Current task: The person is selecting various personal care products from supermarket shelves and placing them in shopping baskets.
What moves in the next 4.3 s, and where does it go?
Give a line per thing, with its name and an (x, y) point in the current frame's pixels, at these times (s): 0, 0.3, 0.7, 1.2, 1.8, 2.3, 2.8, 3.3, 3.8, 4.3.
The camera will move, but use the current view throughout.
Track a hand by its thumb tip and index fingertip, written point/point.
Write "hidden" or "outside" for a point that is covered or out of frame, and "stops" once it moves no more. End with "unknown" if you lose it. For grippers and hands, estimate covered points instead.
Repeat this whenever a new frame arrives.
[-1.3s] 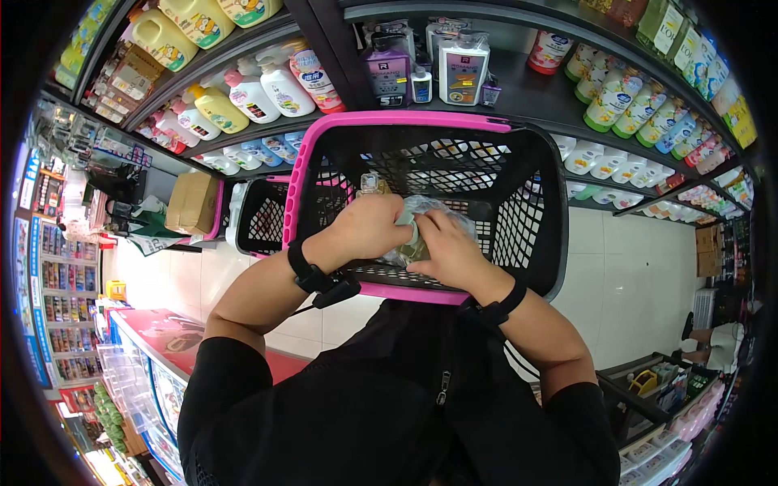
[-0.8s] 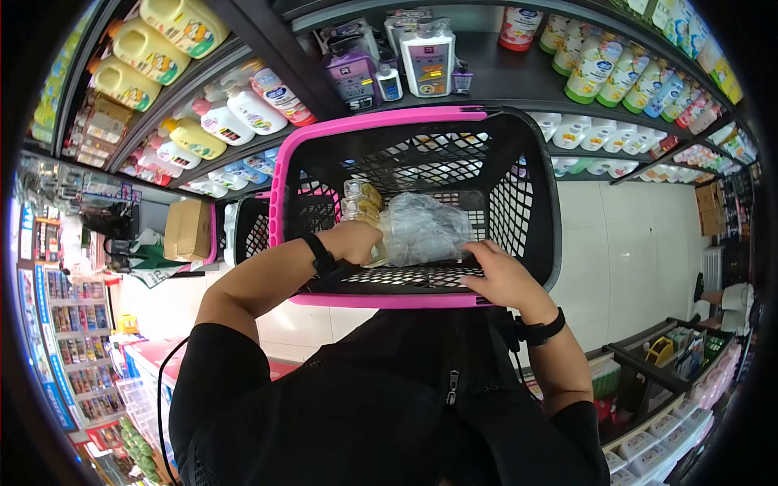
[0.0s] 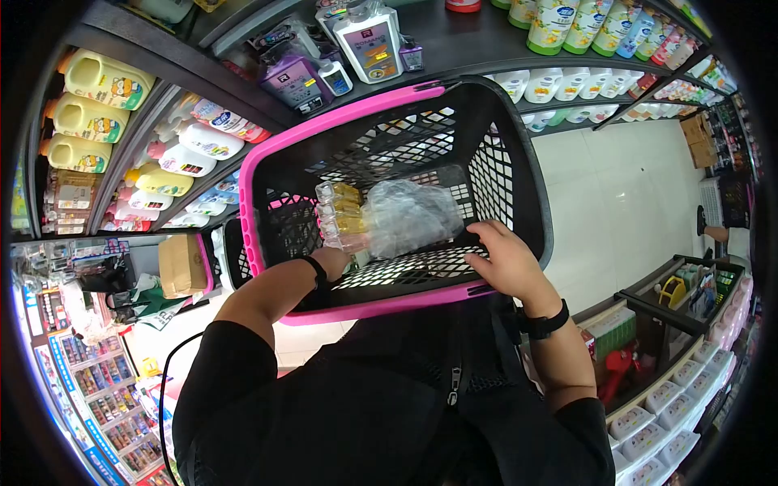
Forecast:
green L'OR pump bottle: hidden hidden hidden hidden hidden hidden (672, 81) (522, 221) (452, 245) (378, 196)
left hand: (337, 274)/(343, 261) (346, 269)/(359, 251) (351, 270)/(351, 256) (433, 194)/(421, 186) outside unknown
right hand: (470, 257)/(473, 229) (472, 256)/(476, 232) (467, 262)/(469, 238) (516, 261)/(503, 232) (637, 240)/(637, 225) (643, 232)/(642, 219) (675, 154)/(665, 88) (519, 247)/(505, 192) (469, 263)/(463, 218) (502, 254)/(496, 235)

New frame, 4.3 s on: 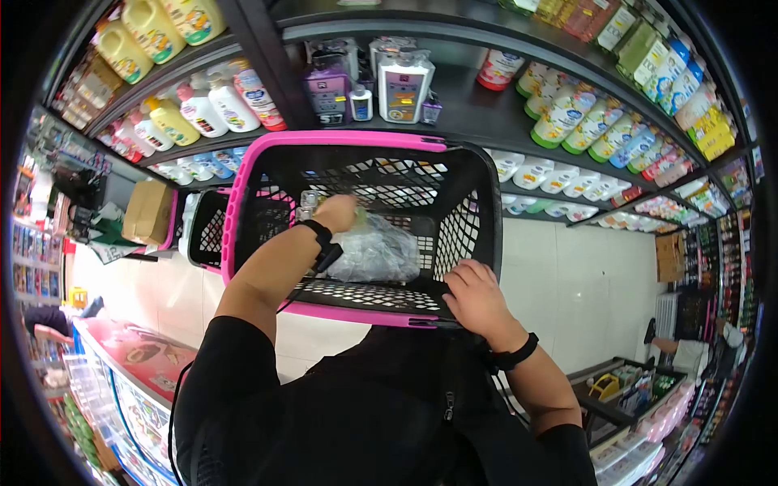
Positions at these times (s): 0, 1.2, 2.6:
green L'OR pump bottle: (356, 219) (357, 194) (478, 222)
left hand: (353, 217)/(351, 207) (361, 198)/(356, 188) (539, 257)/(534, 236)
right hand: (449, 296)/(449, 279) (453, 297)/(457, 291) (660, 56)/(682, 49)

